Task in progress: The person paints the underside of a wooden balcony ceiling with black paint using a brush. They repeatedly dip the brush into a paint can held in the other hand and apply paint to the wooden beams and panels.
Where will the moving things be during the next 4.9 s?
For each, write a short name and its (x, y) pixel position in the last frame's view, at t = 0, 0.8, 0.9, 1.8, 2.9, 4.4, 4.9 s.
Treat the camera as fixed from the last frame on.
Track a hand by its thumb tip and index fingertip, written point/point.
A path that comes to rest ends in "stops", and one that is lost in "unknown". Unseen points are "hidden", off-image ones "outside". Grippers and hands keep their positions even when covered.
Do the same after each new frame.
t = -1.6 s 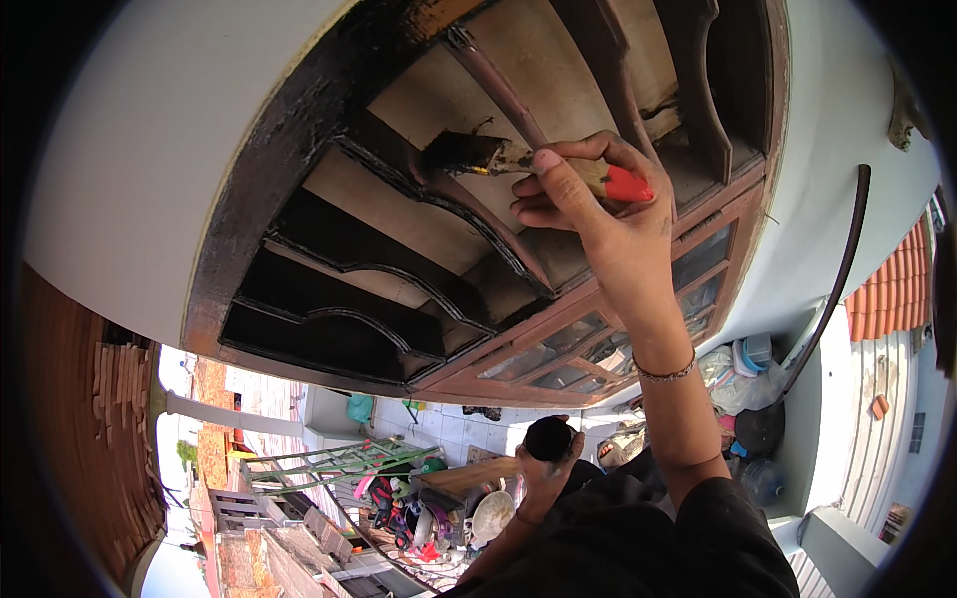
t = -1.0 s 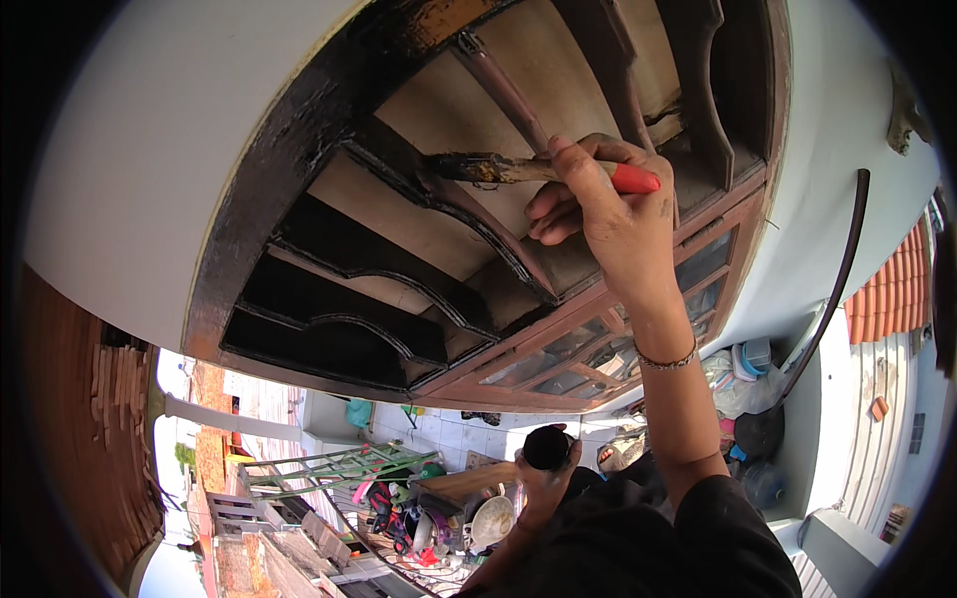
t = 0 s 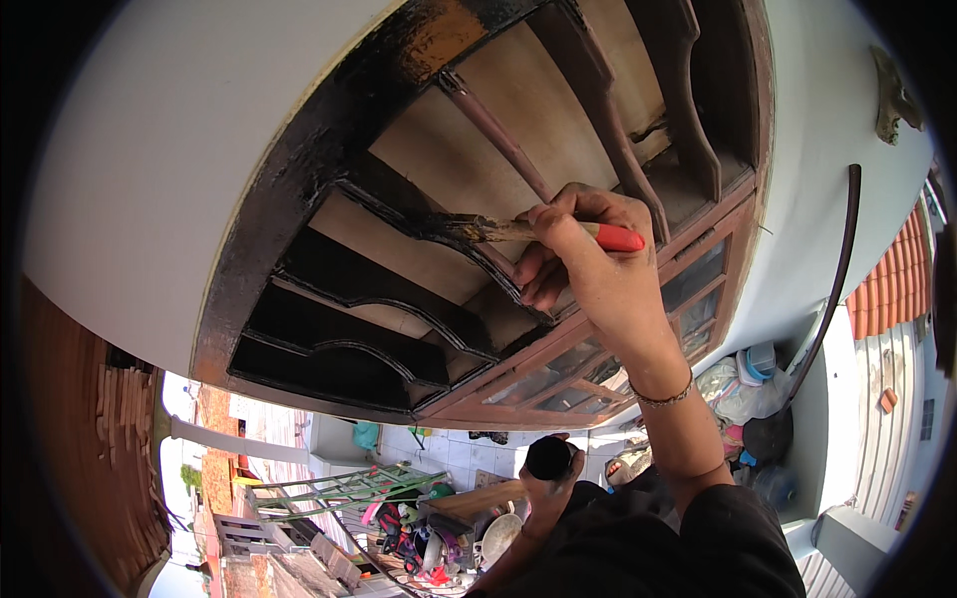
red-tipped wooden paintbrush: (526, 232) (534, 203) (502, 199) (493, 202) (473, 200) (533, 252) (561, 236)
right hand: (529, 209)/(521, 236) (532, 208)/(537, 201) (499, 206)/(508, 184) (496, 197)/(489, 192) (476, 198)/(474, 197) (532, 251)/(525, 239) (571, 250)/(562, 235)

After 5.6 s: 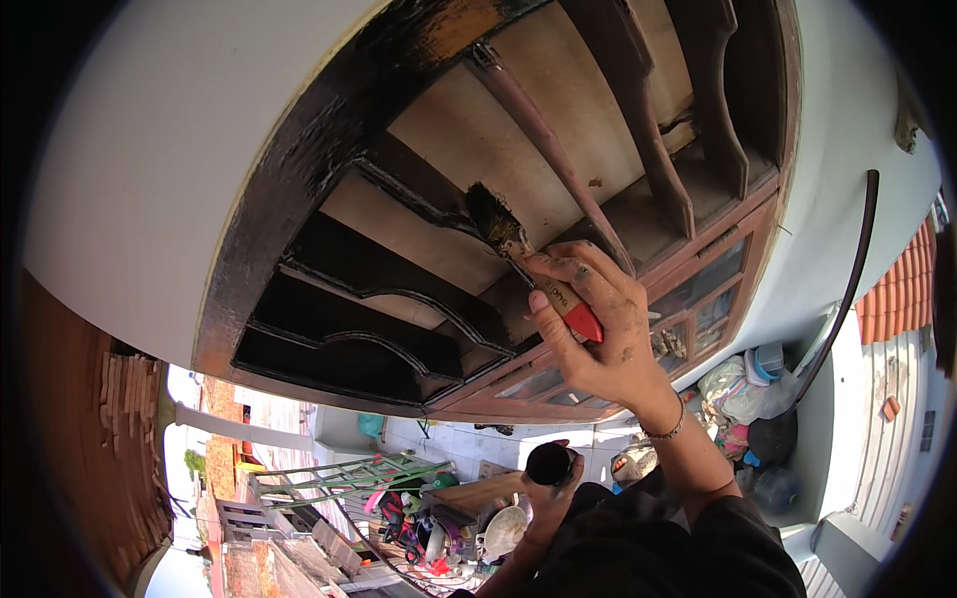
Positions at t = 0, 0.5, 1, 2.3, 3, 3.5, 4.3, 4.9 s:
red-tipped wooden paintbrush: (531, 265) (548, 250) (535, 261) (547, 205) (534, 190) (561, 207) (575, 172) (565, 249)
right hand: (536, 298)/(534, 262) (552, 256)/(542, 241) (544, 279)/(539, 243) (539, 217)/(548, 202) (540, 206)/(539, 202) (557, 193)/(556, 203) (564, 194)/(561, 189) (560, 263)/(555, 240)

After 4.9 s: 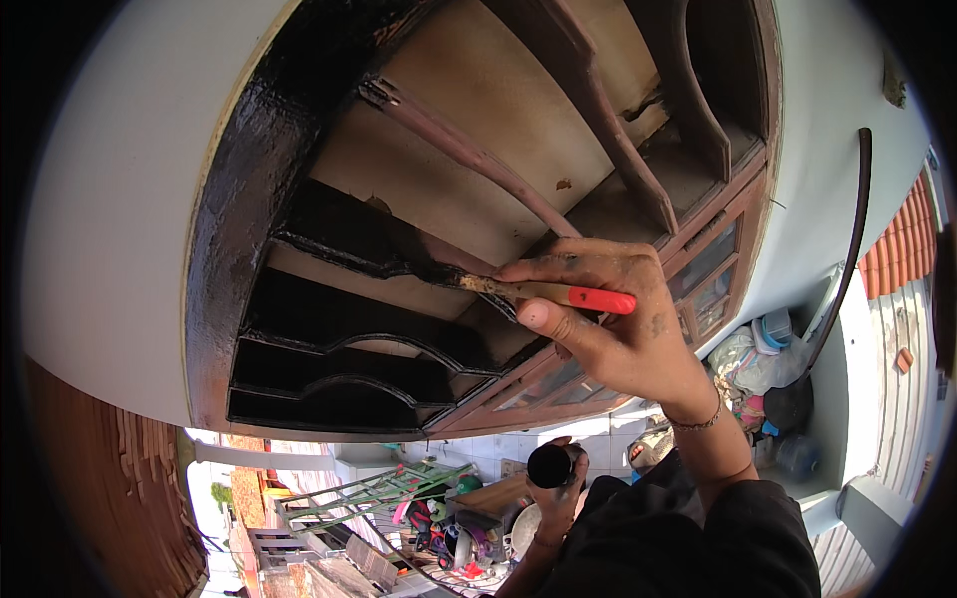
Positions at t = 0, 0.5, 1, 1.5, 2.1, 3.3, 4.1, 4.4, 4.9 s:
red-tipped wooden paintbrush: (516, 289) (530, 226) (505, 292) (523, 227) (496, 297) (534, 248) (512, 237) (531, 286) (655, 370)
small can of black paint: (550, 466) (548, 467) (546, 470) (550, 465) (547, 468) (552, 467) (555, 460) (547, 467) (575, 446)
left hand: (586, 457)/(567, 443) (581, 459)/(564, 446) (579, 461)/(562, 448) (582, 458)/(566, 443) (579, 458)/(562, 445) (584, 458)/(568, 446) (587, 454)/(570, 440) (580, 460)/(564, 445) (605, 440)/(584, 424)
right hand: (509, 309)/(508, 276) (535, 251)/(533, 223) (524, 322)/(494, 289) (533, 247)/(524, 217) (511, 293)/(500, 276) (553, 259)/(545, 240) (537, 253)/(534, 233) (555, 299)/(547, 286) (684, 373)/(685, 362)

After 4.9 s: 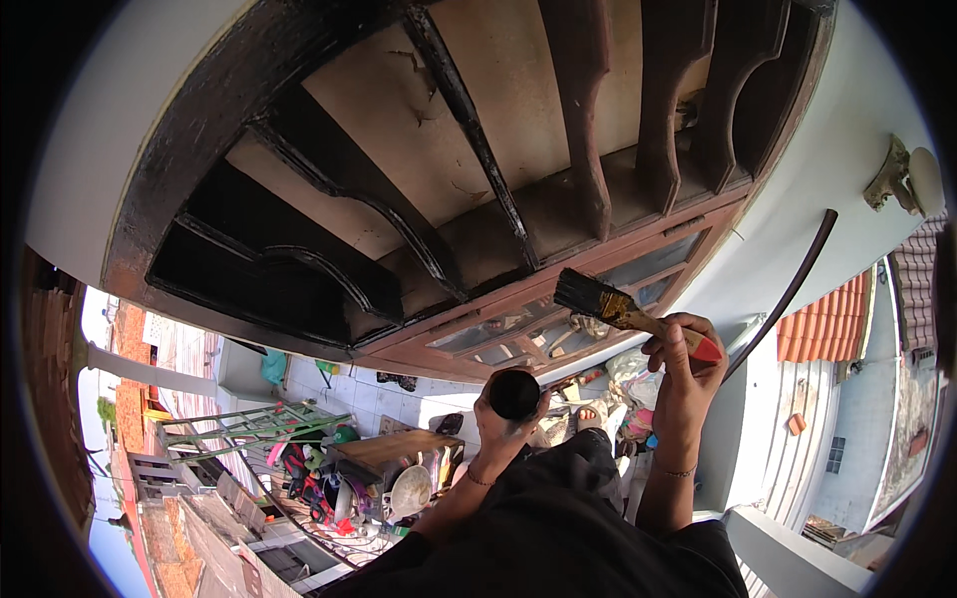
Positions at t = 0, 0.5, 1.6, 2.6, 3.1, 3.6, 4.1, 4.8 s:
red-tipped wooden paintbrush: (640, 320) (634, 391) (593, 371) (662, 347) (656, 347) (647, 323) (626, 202) (573, 152)
small can of black paint: (514, 396) (573, 384) (578, 386) (582, 354) (575, 330) (544, 322) (501, 347) (456, 394)
left hand: (547, 395)/(527, 375) (586, 391)/(568, 357) (587, 388)/(570, 358) (601, 362)/(574, 333) (593, 344)/(566, 314) (569, 329)/(545, 306) (539, 346)/(520, 324) (489, 392)/(474, 377)
right hand: (670, 327)/(666, 320) (637, 392)/(641, 389) (580, 370)/(595, 363) (658, 352)/(667, 341) (647, 371)/(670, 343) (646, 337)/(663, 317) (638, 218)/(648, 201) (581, 165)/(591, 151)

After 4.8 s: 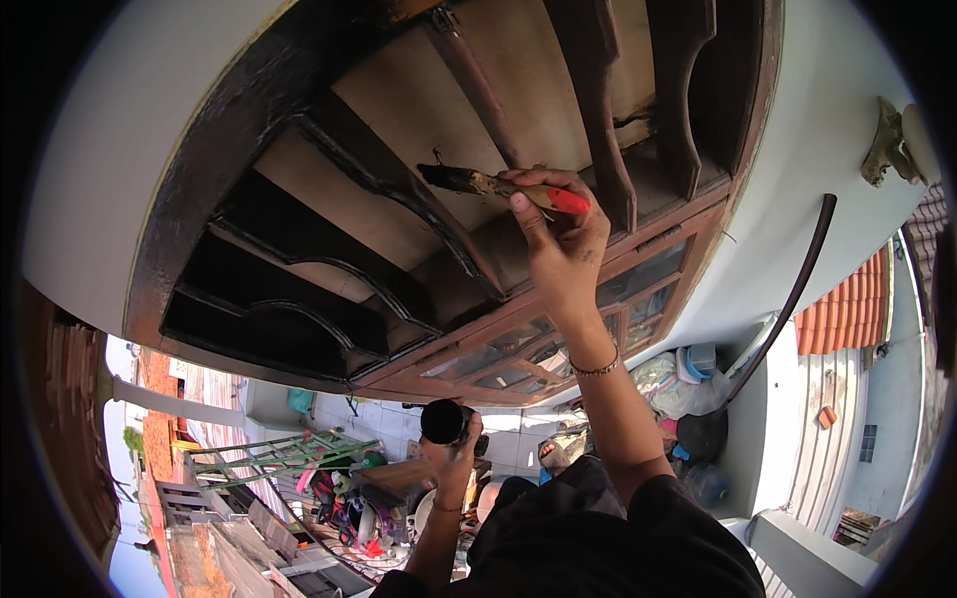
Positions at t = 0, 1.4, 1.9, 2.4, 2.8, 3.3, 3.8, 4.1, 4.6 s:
red-tipped wooden paintbrush: (504, 188) (518, 183) (495, 222) (530, 238) (531, 249) (537, 225) (514, 221) (519, 216) (519, 251)
right hand: (513, 200)/(522, 184) (516, 193)/(523, 176) (503, 231)/(507, 218) (533, 239)/(536, 226) (527, 248)/(533, 232) (534, 234)/(541, 223) (512, 235)/(519, 218) (517, 234)/(521, 222) (524, 257)/(528, 245)

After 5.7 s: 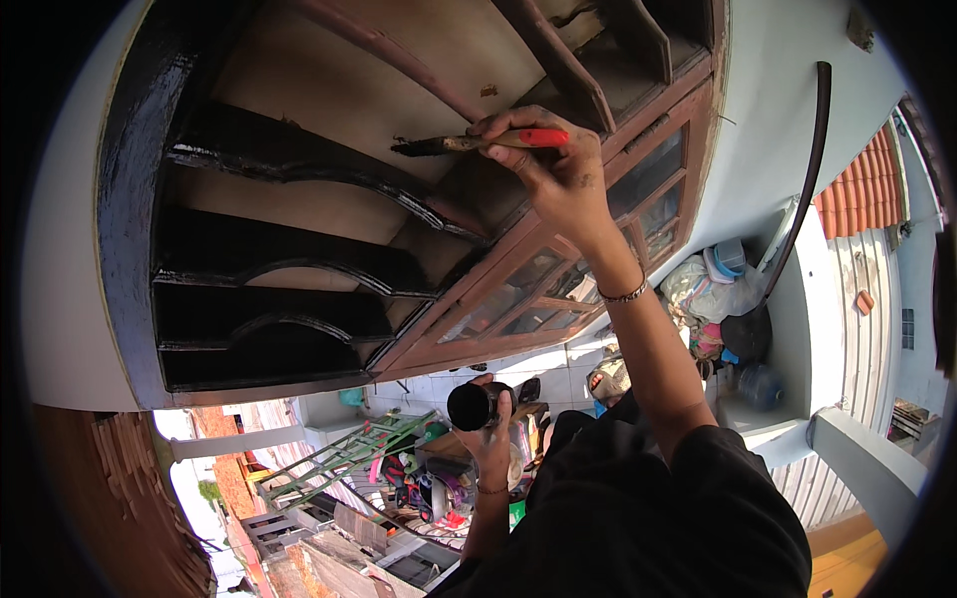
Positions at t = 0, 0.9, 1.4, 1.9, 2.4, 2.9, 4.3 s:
red-tipped wooden paintbrush: (478, 142) (499, 199) (529, 202) (506, 207) (516, 208) (482, 190) (495, 214)
right hand: (484, 163)/(481, 148) (501, 201)/(502, 186) (525, 207)/(525, 190) (508, 217)/(510, 203) (506, 210)/(510, 192) (482, 195)/(483, 180) (506, 216)/(501, 198)

